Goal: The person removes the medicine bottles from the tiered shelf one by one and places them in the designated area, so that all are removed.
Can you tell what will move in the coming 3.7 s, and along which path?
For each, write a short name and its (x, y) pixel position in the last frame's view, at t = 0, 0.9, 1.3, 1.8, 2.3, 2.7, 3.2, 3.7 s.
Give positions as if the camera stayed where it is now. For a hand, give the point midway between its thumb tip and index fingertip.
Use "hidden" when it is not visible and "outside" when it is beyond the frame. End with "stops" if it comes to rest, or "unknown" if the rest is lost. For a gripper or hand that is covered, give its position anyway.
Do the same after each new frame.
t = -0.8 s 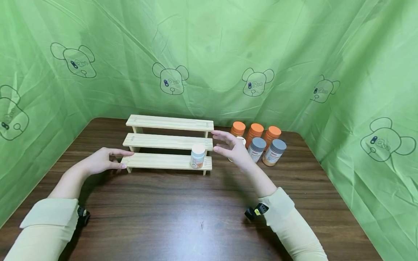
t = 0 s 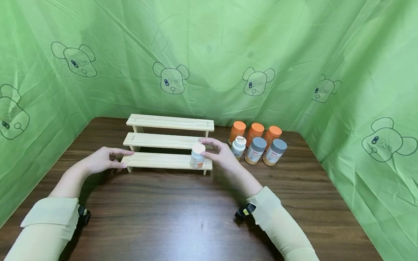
small white medicine bottle with pale cap and orange-marked label: (198, 156) (197, 156) (199, 157) (208, 157) (220, 158) (228, 161) (235, 165) hidden
right hand: (199, 148) (197, 150) (199, 150) (209, 149) (222, 152) (230, 156) (238, 162) unknown

